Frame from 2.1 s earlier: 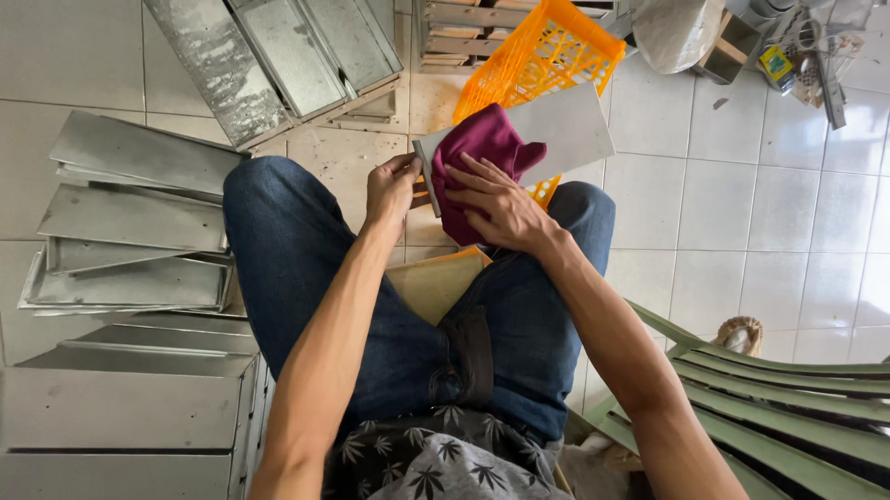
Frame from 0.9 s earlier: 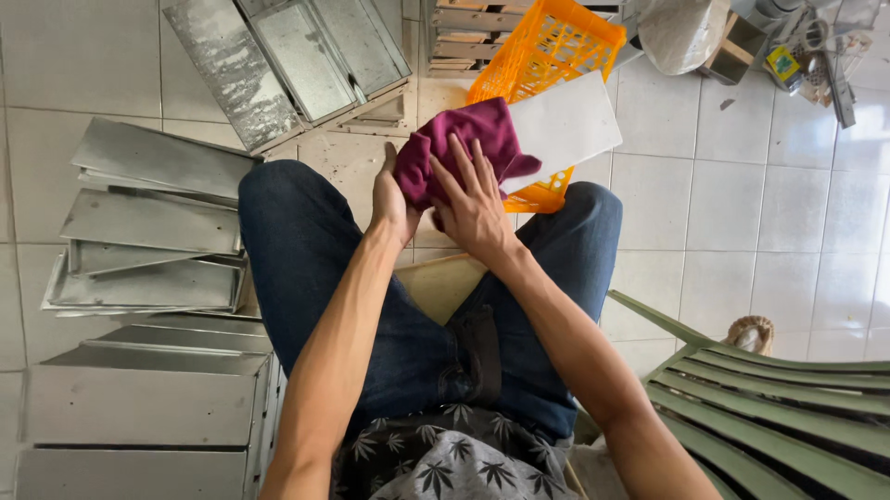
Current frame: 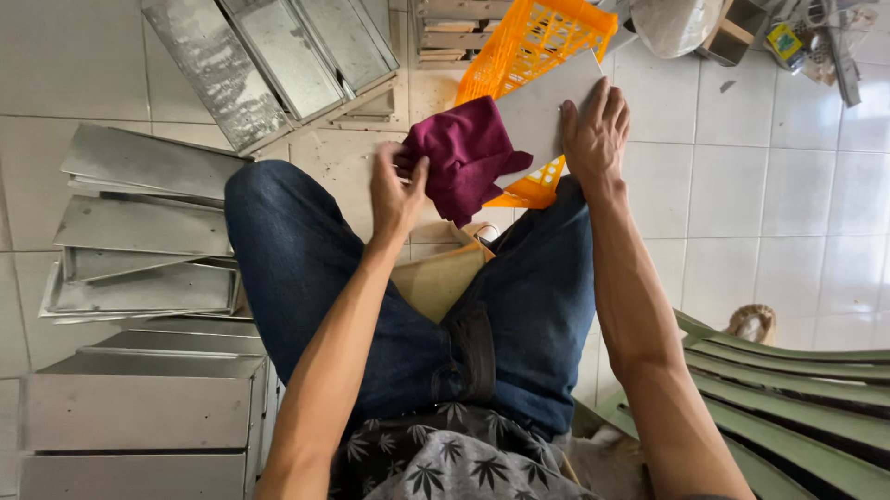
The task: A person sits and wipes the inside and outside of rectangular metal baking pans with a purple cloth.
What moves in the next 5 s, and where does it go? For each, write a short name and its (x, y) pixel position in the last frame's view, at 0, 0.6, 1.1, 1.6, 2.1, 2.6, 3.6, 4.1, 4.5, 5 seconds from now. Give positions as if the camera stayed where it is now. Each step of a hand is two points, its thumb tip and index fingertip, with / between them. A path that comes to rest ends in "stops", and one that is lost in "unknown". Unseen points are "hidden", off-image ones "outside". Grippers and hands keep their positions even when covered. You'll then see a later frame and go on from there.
purple cloth: (463, 156) (456, 141) (434, 138) (374, 124) (386, 143) (354, 149) (369, 156) (378, 123) (399, 132) (361, 145)
flat silver metal pan lid: (515, 128) (520, 130) (510, 121) (478, 102) (501, 104) (537, 109) (624, 107) (551, 111) (522, 119) (465, 105)
left hand: (427, 160)/(406, 148) (406, 114)/(431, 154) (421, 114)/(430, 104) (338, 125)/(370, 140) (350, 135)/(378, 140) (299, 134)/(315, 115) (324, 124)/(341, 119) (340, 134)/(358, 108) (383, 138)/(406, 131) (370, 137)/(358, 142)
right hand: (569, 105)/(605, 79) (560, 115)/(604, 90) (556, 113)/(618, 82) (528, 151)/(538, 110) (499, 166)/(501, 155) (525, 149)/(525, 144) (607, 140)/(605, 137) (572, 149)/(559, 116) (538, 163)/(495, 126) (453, 189)/(465, 155)

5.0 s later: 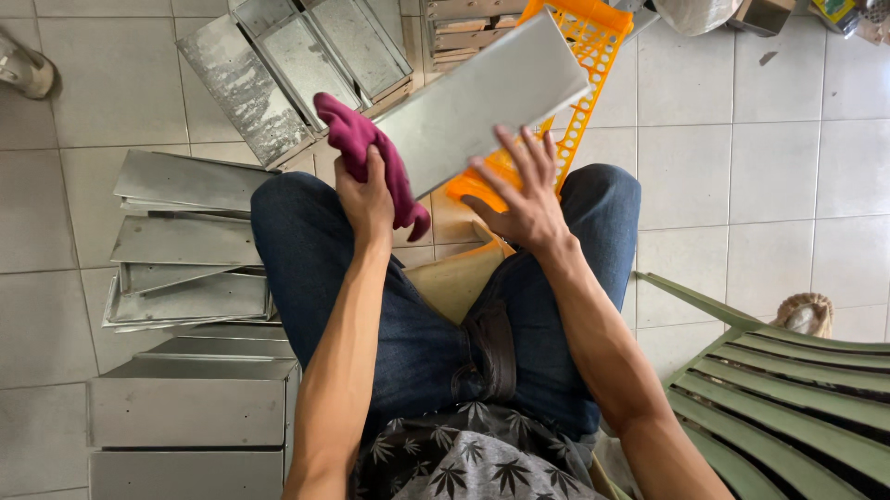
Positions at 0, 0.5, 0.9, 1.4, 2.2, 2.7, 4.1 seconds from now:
purple cloth: (370, 156) (363, 166) (316, 177) (478, 153) (516, 112) (387, 168) (471, 222)
flat silver metal pan lid: (470, 108) (482, 118) (523, 102) (502, 115) (477, 137) (569, 88) (472, 61)
left hand: (377, 147)/(368, 153) (354, 155)/(362, 152) (267, 182)/(268, 165) (507, 183)/(493, 132) (501, 144)/(537, 106) (329, 170)/(335, 146) (397, 178)/(405, 177)
right hand: (462, 193)/(468, 159) (545, 148)/(544, 125) (578, 136)/(576, 127) (547, 152)/(544, 147) (549, 144)/(542, 129) (608, 132)/(611, 115) (468, 230)/(484, 214)

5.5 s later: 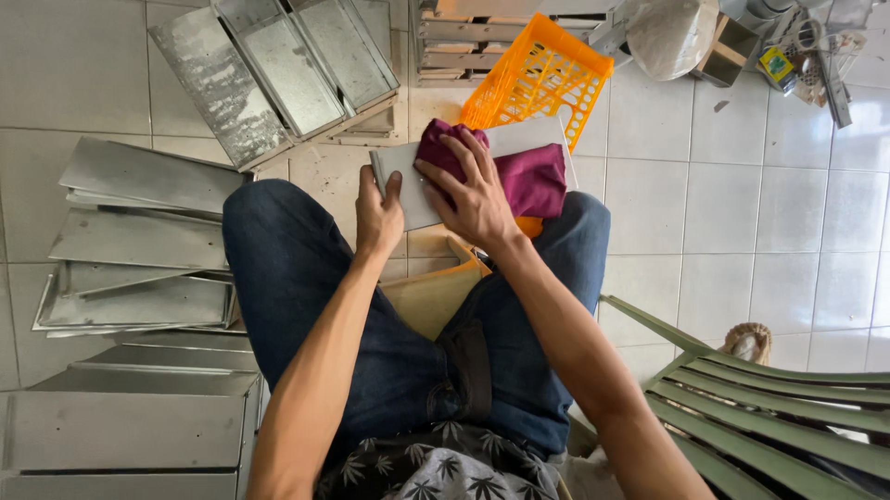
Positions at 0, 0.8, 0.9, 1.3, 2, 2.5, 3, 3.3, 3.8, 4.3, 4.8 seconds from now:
purple cloth: (494, 169) (516, 164) (500, 161) (457, 163) (435, 159) (435, 152) (454, 154) (458, 151) (465, 147) (386, 134) (307, 129)
flat silver metal pan lid: (473, 174) (174, 137) (60, 189) (48, 254) (140, 259) (137, 243) stops
left hand: (395, 173)/(390, 174) (85, 250)/(61, 244) outside outside (59, 237)/(45, 242) (122, 234)/(100, 232) (231, 163)/(247, 167) (246, 173)/(246, 170) (252, 172)/(246, 173) (265, 160)/(265, 164) (261, 157)/(275, 164)
right hand: (425, 185)/(418, 163) (535, 147)/(537, 132) (514, 143)/(516, 124) (462, 146)/(458, 129) (439, 148)/(444, 133) (439, 143)/(446, 135) (461, 146)/(467, 137) (466, 144)/(470, 133) (472, 142)/(477, 128) (393, 135)/(394, 119) (314, 154)/(292, 118)

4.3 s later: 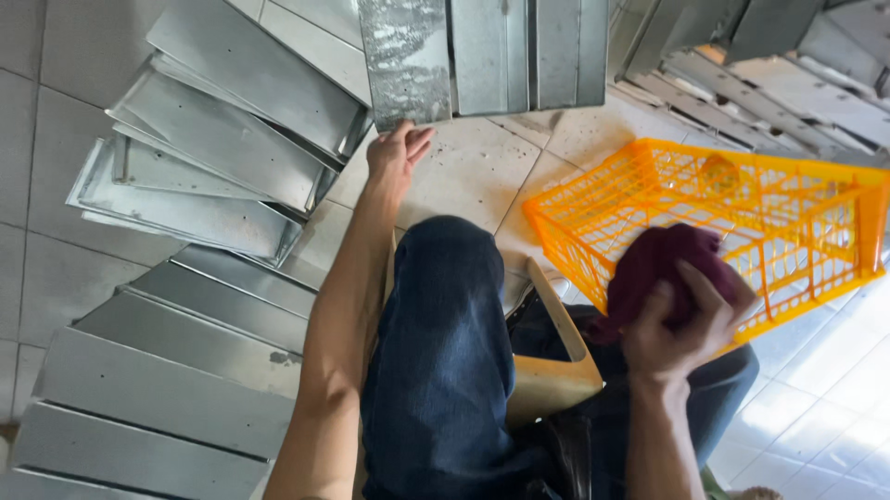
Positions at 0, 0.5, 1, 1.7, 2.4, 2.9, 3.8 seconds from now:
purple cloth: (661, 275) (484, 112) (474, 112) (475, 112) (477, 112) (484, 102) (477, 102)
triple metal loaf pan with one stained lid: (487, 47) (487, 47) (482, 26) (485, 27) (499, 30) (518, 24) (518, 26)
left hand: (415, 124)/(414, 128) (416, 123)/(422, 130) (421, 124)/(425, 134) (427, 134)/(430, 128) (406, 115)/(397, 113) (409, 85)/(402, 91) (408, 99)/(376, 90)
right hand: (671, 283)/(687, 269) (474, 143)/(474, 92) (479, 116)/(478, 112) (481, 119)/(478, 119) (478, 116)/(474, 117) (484, 107)/(478, 63) (474, 106)/(473, 51)

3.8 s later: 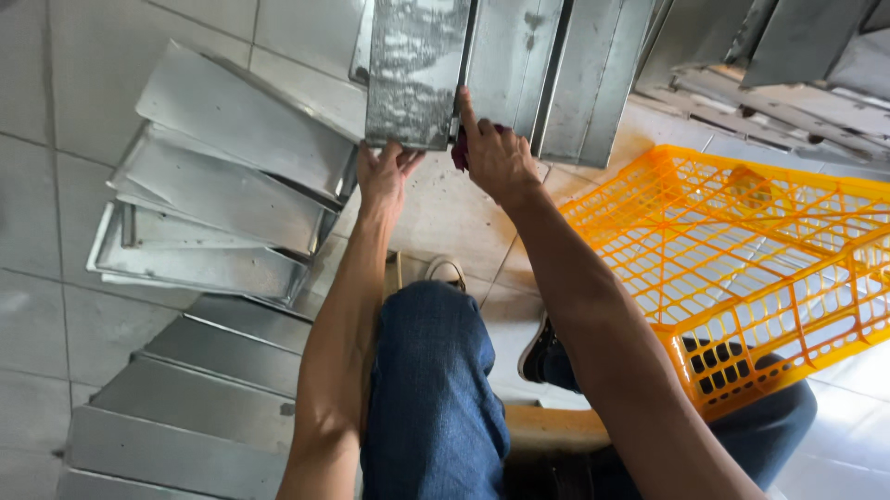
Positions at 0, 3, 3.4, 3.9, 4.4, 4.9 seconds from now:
purple cloth: (473, 143) outside outside outside outside (747, 432)
triple metal loaf pan with one stained lid: (508, 67) outside (869, 475) (850, 404) (812, 364) (819, 384)
left hand: (402, 142)/(371, 132) outside outside/(622, 417) (671, 475)/(602, 350) (619, 453)/(598, 367) (627, 475)/(605, 376)
right hand: (470, 146)/(463, 92) outside outside outside (815, 357)/(887, 297) (693, 452)/(665, 429)

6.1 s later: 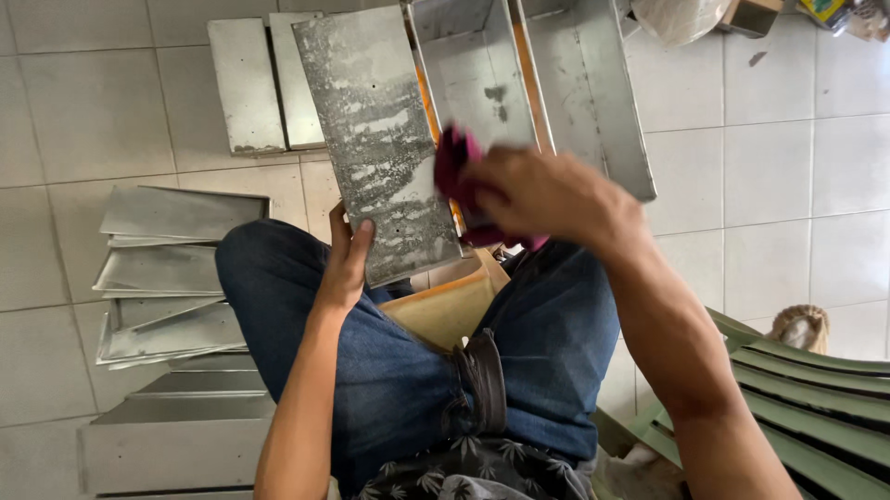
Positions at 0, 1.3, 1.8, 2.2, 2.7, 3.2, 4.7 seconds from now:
purple cloth: (470, 181) hidden (436, 53) (442, 56) (448, 59) (443, 61) (438, 96)

